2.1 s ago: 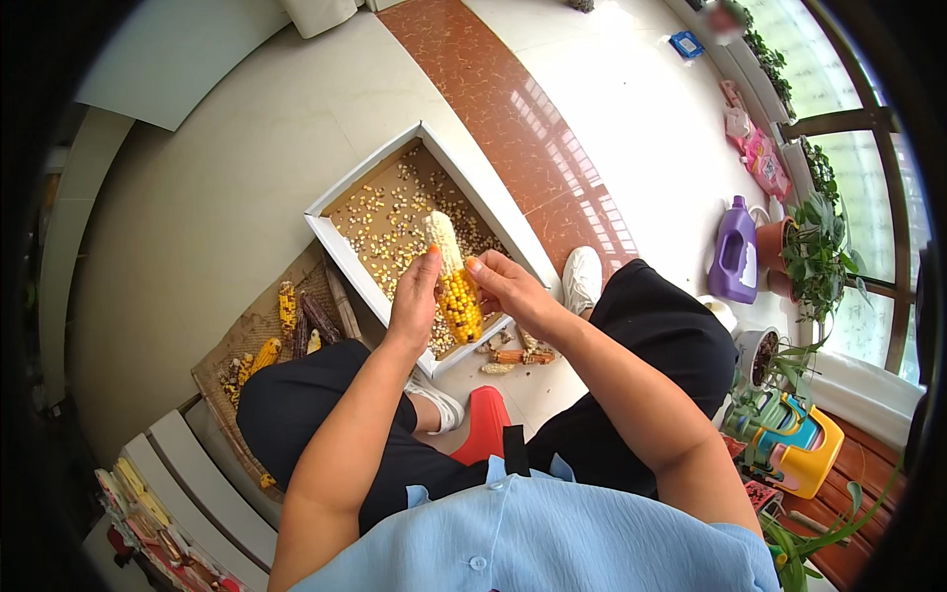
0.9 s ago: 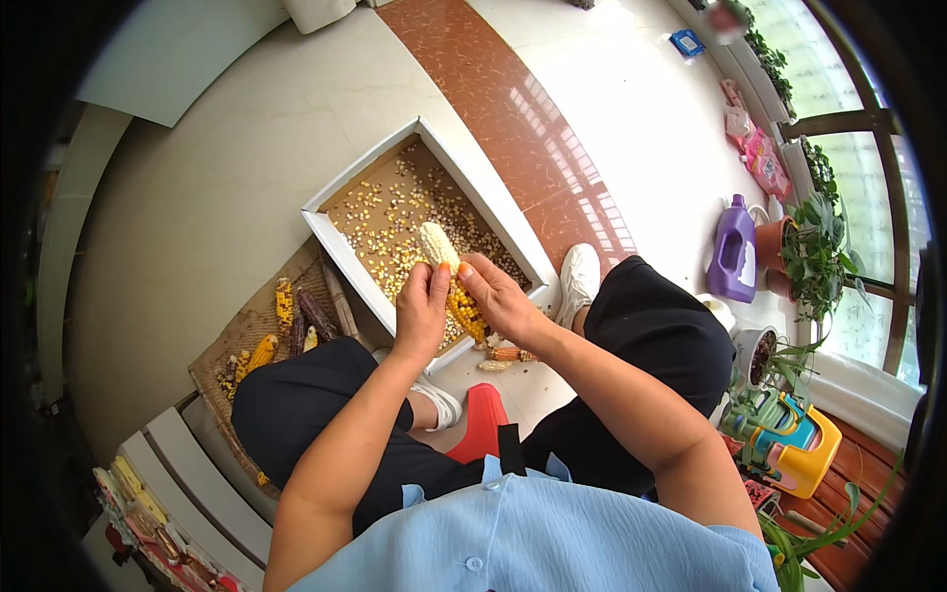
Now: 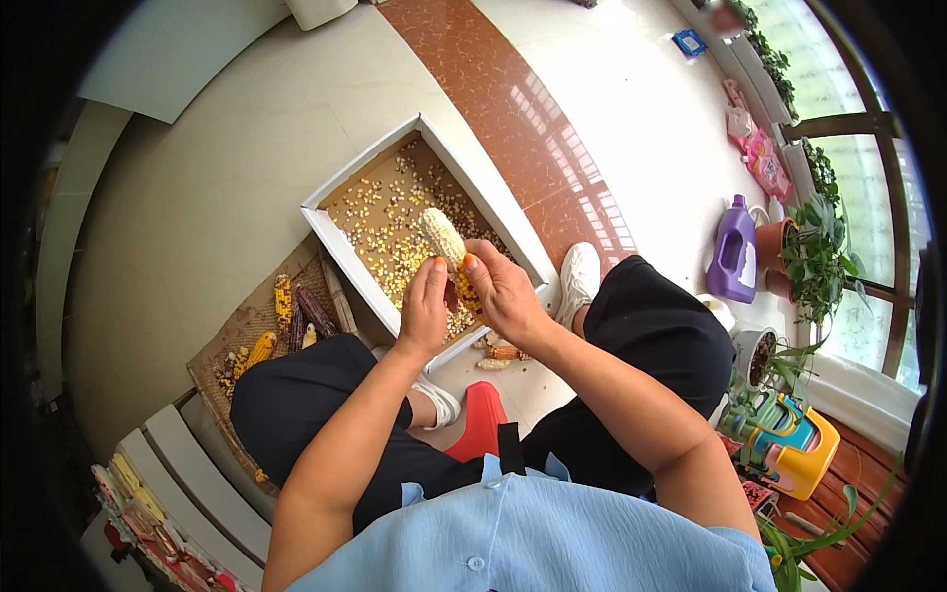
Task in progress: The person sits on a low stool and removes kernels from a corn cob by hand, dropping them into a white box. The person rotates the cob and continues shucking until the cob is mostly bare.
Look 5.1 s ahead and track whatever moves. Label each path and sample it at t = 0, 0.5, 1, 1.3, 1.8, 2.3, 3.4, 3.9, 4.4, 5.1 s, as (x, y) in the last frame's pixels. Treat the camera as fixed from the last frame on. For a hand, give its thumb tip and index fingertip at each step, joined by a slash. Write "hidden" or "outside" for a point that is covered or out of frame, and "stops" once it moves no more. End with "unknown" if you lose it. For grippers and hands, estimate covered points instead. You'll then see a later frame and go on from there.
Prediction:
partly shelled yellow corn cob: (456, 265) (459, 266) (468, 257) (469, 255) (471, 254) (475, 260) (541, 332) (560, 325) (545, 318) (533, 319)
left hand: (443, 264)/(452, 276) (453, 268)/(458, 269) (461, 266)/(470, 263) (465, 268)/(472, 263) (468, 265)/(480, 259) (477, 277)/(483, 271) (543, 349)/(541, 356) (519, 356)/(517, 358) (512, 349)/(503, 356) (536, 326)/(529, 336)
right hand: (470, 261)/(465, 258) (475, 259)/(470, 253) (479, 252)/(474, 245) (483, 252)/(476, 247) (484, 254)/(480, 243) (488, 259)/(484, 255) (543, 334)/(550, 335) (573, 309)/(557, 328) (565, 301)/(540, 310) (546, 303)/(532, 310)

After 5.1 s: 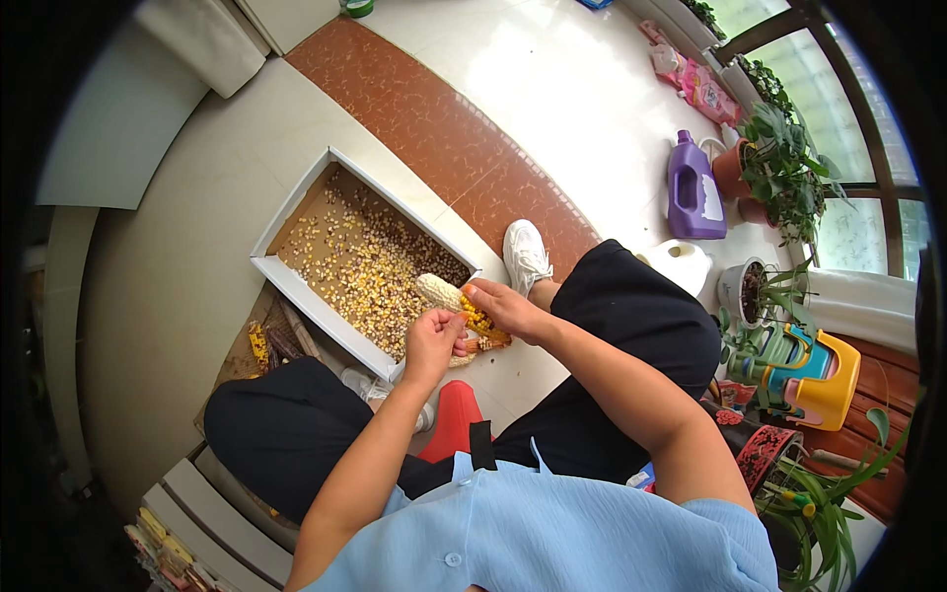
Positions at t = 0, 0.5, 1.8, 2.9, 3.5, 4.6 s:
partly shelled yellow corn cob: (462, 308) (461, 310) (332, 272) (343, 268) (343, 270) (354, 283)
left hand: (464, 314)/(462, 325) (456, 321)/(454, 329) (327, 258)/(336, 267) (329, 267)/(340, 270) (330, 260)/(348, 267) (347, 277)/(355, 276)
right hand: (468, 289)/(462, 299) (468, 286)/(456, 300) (341, 261)/(334, 259) (356, 259)/(346, 259) (358, 262)/(352, 258) (367, 278)/(357, 263)

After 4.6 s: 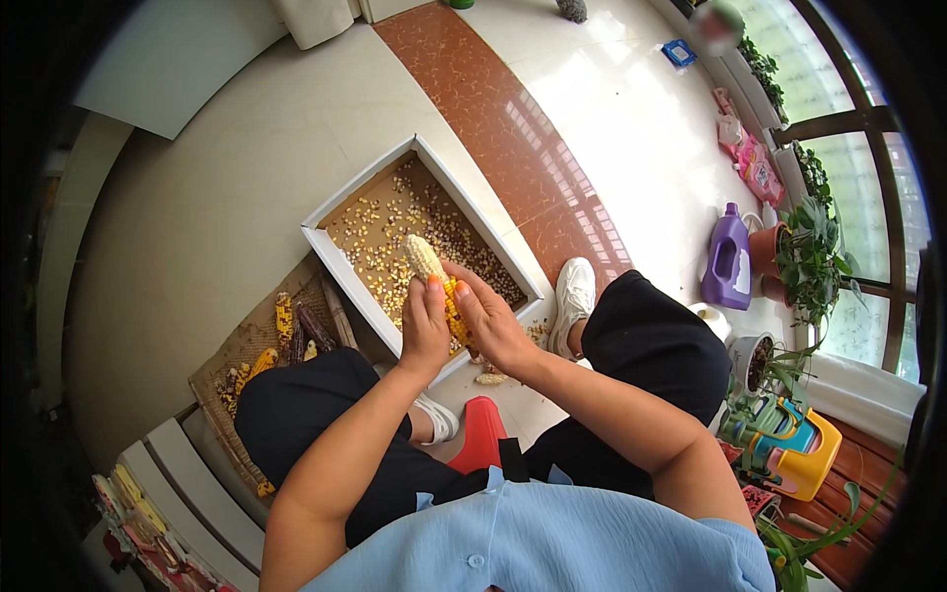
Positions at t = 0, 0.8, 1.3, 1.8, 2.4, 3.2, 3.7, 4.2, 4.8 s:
partly shelled yellow corn cob: (440, 289) (436, 285) (420, 303) (433, 290) (433, 294) (433, 292) (446, 286) (438, 284) (448, 286)
left hand: (436, 281)/(438, 281) (430, 275)/(436, 280) (412, 296)/(419, 302) (422, 279)/(433, 290) (414, 280)/(426, 289) (429, 281)/(434, 297) (425, 275)/(440, 295) (423, 274)/(437, 294) (421, 281)/(436, 291)
right hand: (460, 289)/(445, 268) (455, 285)/(442, 268) (437, 309)/(433, 288) (451, 289)/(439, 275) (445, 295)/(440, 281) (451, 295)/(442, 268) (448, 297)/(451, 268) (448, 297)/(443, 268) (455, 291)/(455, 267)

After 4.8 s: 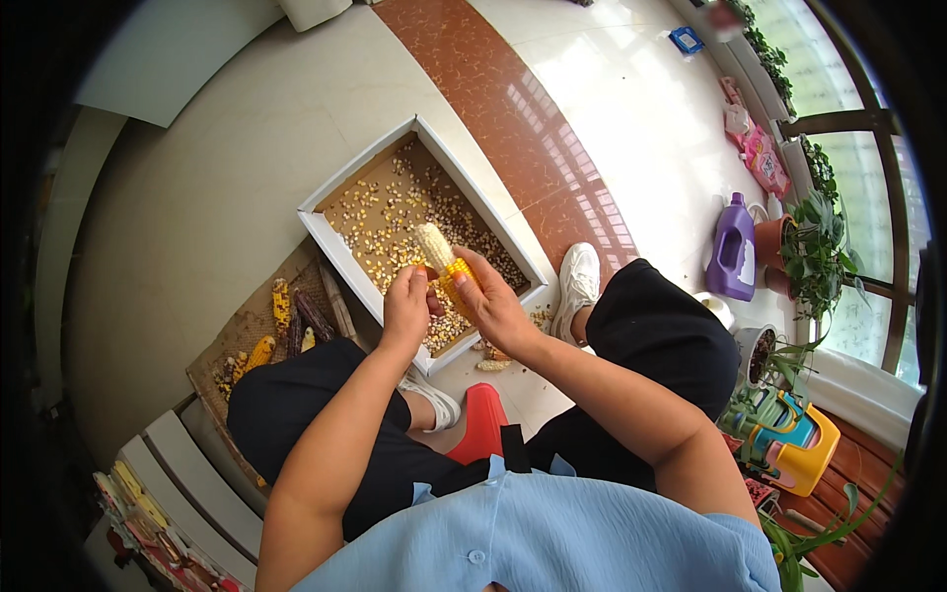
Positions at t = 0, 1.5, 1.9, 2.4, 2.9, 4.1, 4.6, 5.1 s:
left hand: (422, 267)/(437, 277) (402, 265)/(465, 292) (401, 271)/(463, 285) (407, 278)/(465, 293) (399, 280)/(447, 280) (474, 299)/(459, 293) (469, 301)/(449, 293) (459, 300)/(459, 292)
right hand: (457, 277)/(457, 252) (457, 254)/(450, 284) (450, 260)/(446, 289) (448, 262)/(442, 294) (446, 257)/(443, 295) (461, 253)/(450, 280) (454, 260)/(444, 280) (455, 258)/(447, 281)

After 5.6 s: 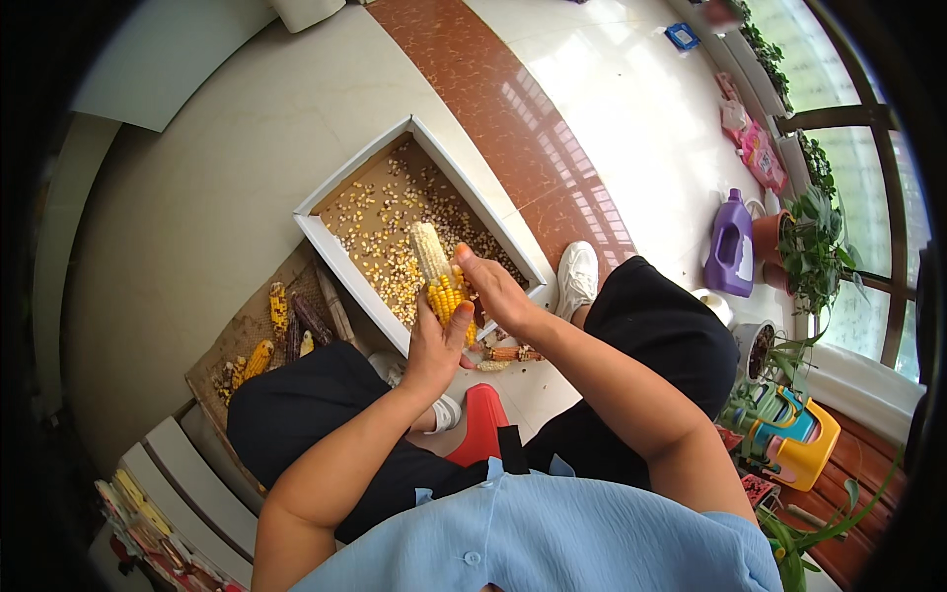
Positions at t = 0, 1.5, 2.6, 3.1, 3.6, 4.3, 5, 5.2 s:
left hand: (466, 304)/(449, 291) (464, 310)/(424, 286) (465, 304)/(439, 287) (479, 319)/(445, 299) (480, 326)/(431, 296) (472, 325)/(431, 291) stops
right hand: (455, 259)/(452, 289) (448, 278)/(442, 292) (474, 253)/(446, 265) (448, 269)/(450, 280) (448, 271)/(444, 288) (456, 264)/(449, 284) (451, 263)/(442, 282) (441, 281)/(447, 289)

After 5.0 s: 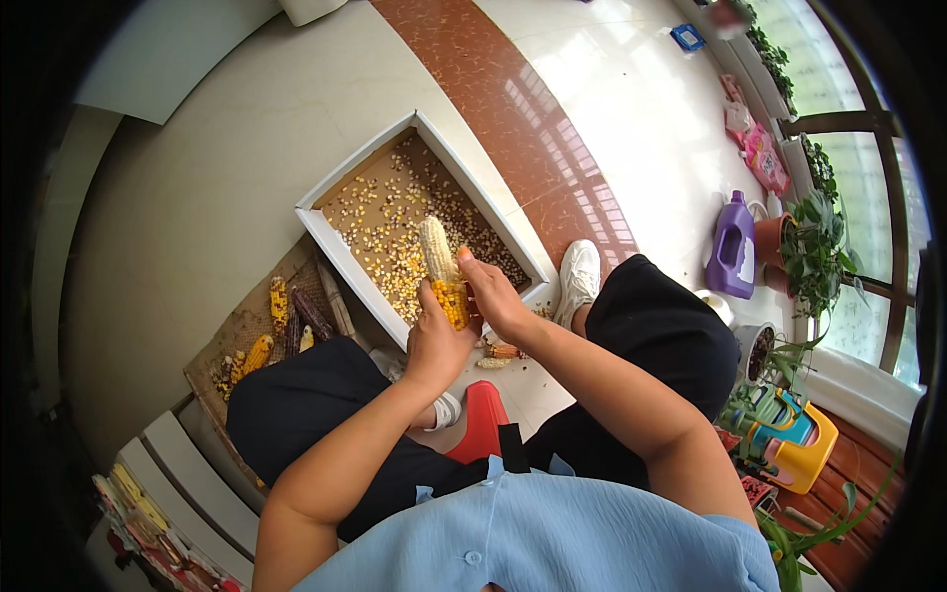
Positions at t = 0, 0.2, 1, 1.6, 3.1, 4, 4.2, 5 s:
partly shelled yellow corn cob: (445, 275) (445, 278) (444, 271) (440, 272) (441, 261) (436, 262) (436, 257) (441, 263)
left hand: (478, 320)/(429, 280) (481, 324)/(435, 281) (465, 299)/(438, 271) (458, 302)/(424, 271) (467, 298)/(430, 269) (449, 286)/(443, 276) (435, 274)/(433, 272) (444, 289)/(440, 286)
right hand: (455, 259)/(445, 278) (445, 277)/(451, 285) (458, 256)/(440, 278) (451, 263)/(440, 282) (459, 262)/(447, 268) (456, 271)/(444, 255) (452, 284)/(445, 257) (457, 296)/(456, 259)

